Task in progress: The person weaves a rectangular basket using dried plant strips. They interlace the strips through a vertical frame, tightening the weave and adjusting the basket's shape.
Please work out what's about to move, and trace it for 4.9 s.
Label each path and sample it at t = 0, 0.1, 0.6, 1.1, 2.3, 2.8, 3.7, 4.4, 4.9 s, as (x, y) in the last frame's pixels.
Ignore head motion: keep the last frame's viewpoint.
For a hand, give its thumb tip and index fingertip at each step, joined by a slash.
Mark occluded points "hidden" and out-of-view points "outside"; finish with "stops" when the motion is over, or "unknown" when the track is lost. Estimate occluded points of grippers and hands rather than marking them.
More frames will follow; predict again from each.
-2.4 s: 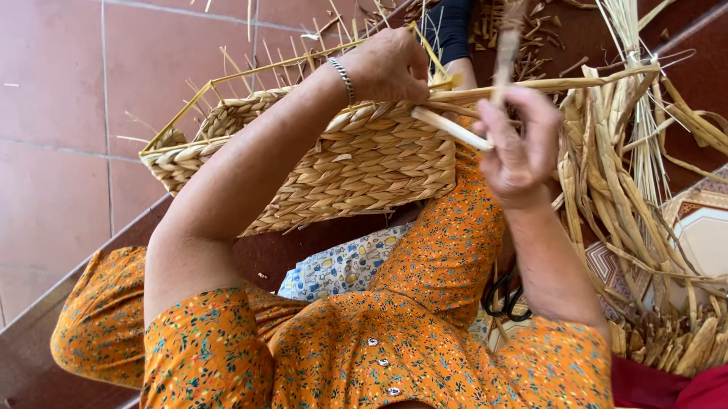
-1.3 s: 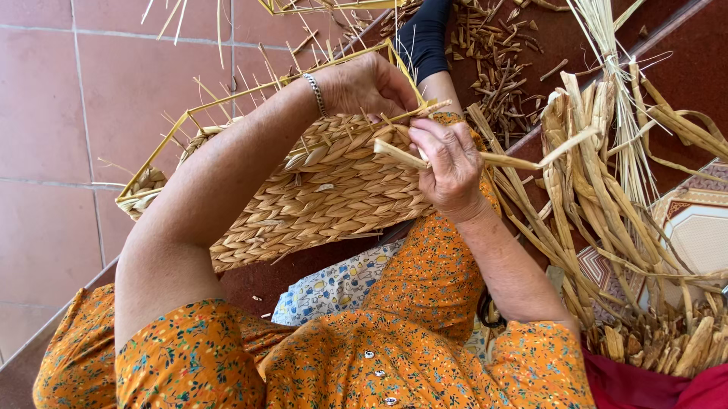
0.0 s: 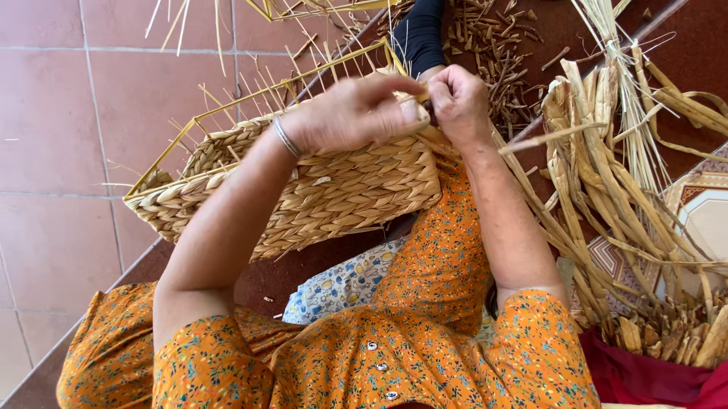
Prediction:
rectangular woven basket: (296, 176) (295, 176) (302, 176) (296, 171) (296, 178) (294, 182) (326, 179) (330, 172) (331, 173)
short pale dried plant strip: (423, 102) (420, 94) (468, 83) (472, 78) (422, 95) (405, 110) (314, 260) (336, 236) (342, 241)
long tan dried plant strip: (512, 148) (512, 148) (512, 148) (512, 148) (518, 111) (503, 131) (250, 220) (254, 185) (268, 181)
left hand: (403, 115)/(411, 98) (410, 142)/(417, 109) (400, 118)/(398, 112) (387, 85)/(390, 69) (415, 100)/(391, 119) (399, 107)/(378, 122) (265, 201)/(268, 178) (292, 192)/(272, 164) (290, 200)/(283, 186)
right hand: (438, 83)/(435, 94) (444, 72)/(438, 79) (527, 27)/(515, 26) (531, 33)/(524, 33) (421, 93)/(423, 91) (410, 118)/(401, 122) (308, 199)/(319, 194) (319, 159)/(327, 159) (301, 171)/(327, 165)

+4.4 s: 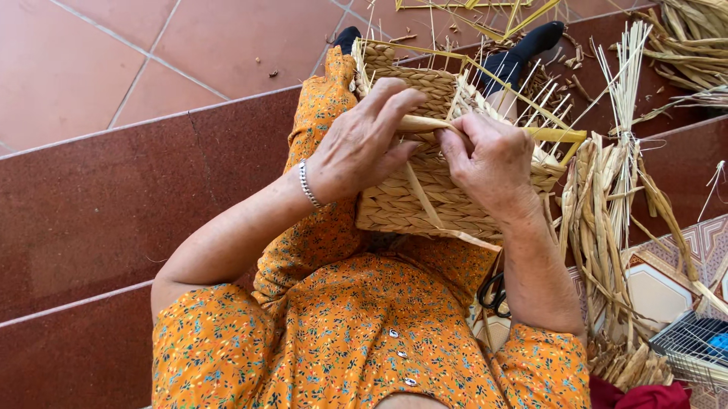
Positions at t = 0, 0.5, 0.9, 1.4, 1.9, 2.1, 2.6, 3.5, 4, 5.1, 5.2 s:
rectangular woven basket: (455, 148) (455, 149) (458, 149) (463, 147) (459, 149) (456, 151) (453, 152) (450, 158) (450, 162) (444, 163) (443, 162)
short pale dried plant strip: (430, 211) (428, 218) (434, 217) (433, 223) (434, 217) (440, 187) (425, 136) (412, 177) (427, 173) (476, 172) (474, 171)
long tan dried plant strip: (430, 124) (430, 127) (430, 133) (433, 155) (496, 237) stops
left hand: (407, 146)/(412, 108) (396, 152)/(400, 135) (425, 143)/(418, 119) (410, 144)/(408, 132) (411, 135)/(411, 130) (411, 140)/(416, 136) (413, 144)/(417, 146) (423, 121)/(415, 132) (486, 126)/(480, 131) (462, 150)/(492, 131) (461, 147)/(500, 121)
right hand: (445, 128)/(451, 132) (425, 131)/(451, 138) (433, 138)/(461, 152) (436, 159)/(451, 163) (422, 233)/(434, 207) (475, 198)/(478, 169) (430, 170)/(433, 147) (413, 195)/(441, 169) (409, 190)/(405, 167) (456, 168)/(474, 154) (459, 168)/(475, 154)

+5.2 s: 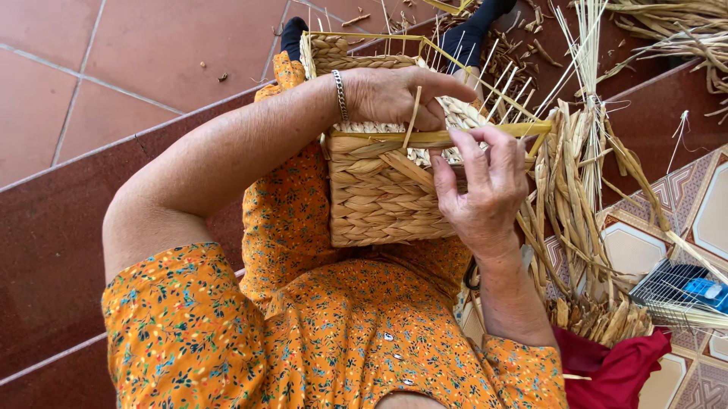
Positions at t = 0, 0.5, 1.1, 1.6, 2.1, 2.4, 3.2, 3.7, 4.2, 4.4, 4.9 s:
rectangular woven basket: (421, 148) (436, 143) (433, 139) (430, 133) (433, 133) (426, 147) (427, 150) (442, 145) (440, 141) stops
short pale dried plant strip: (453, 155) (439, 144) (451, 140) (387, 131) (391, 141) (396, 150) (390, 153) (390, 153) (378, 185) (378, 195) (370, 187)
long tan dried plant strip: (419, 176) (419, 176) (419, 176) (439, 163) (574, 170) (570, 214) (499, 188) (395, 103) (367, 91) (392, 134) (414, 142)
left hand: (438, 131)/(475, 102) (401, 152)/(405, 130) (403, 140)/(399, 99) (409, 125)/(411, 118) (394, 145)/(412, 125) (413, 94)/(419, 86) (425, 124)/(431, 124) (390, 35)/(382, 49) outside (387, 88)/(377, 80) (394, 148)/(384, 145)
right hand: (437, 153)/(452, 137) (449, 150)/(465, 149) (469, 150)/(490, 156) (430, 169)/(439, 144) (442, 122)/(465, 123) (439, 127)/(463, 135) (414, 170)/(429, 149) (413, 169)/(428, 145) (407, 167)/(410, 145) (412, 169)/(405, 152) (408, 167)/(397, 149)

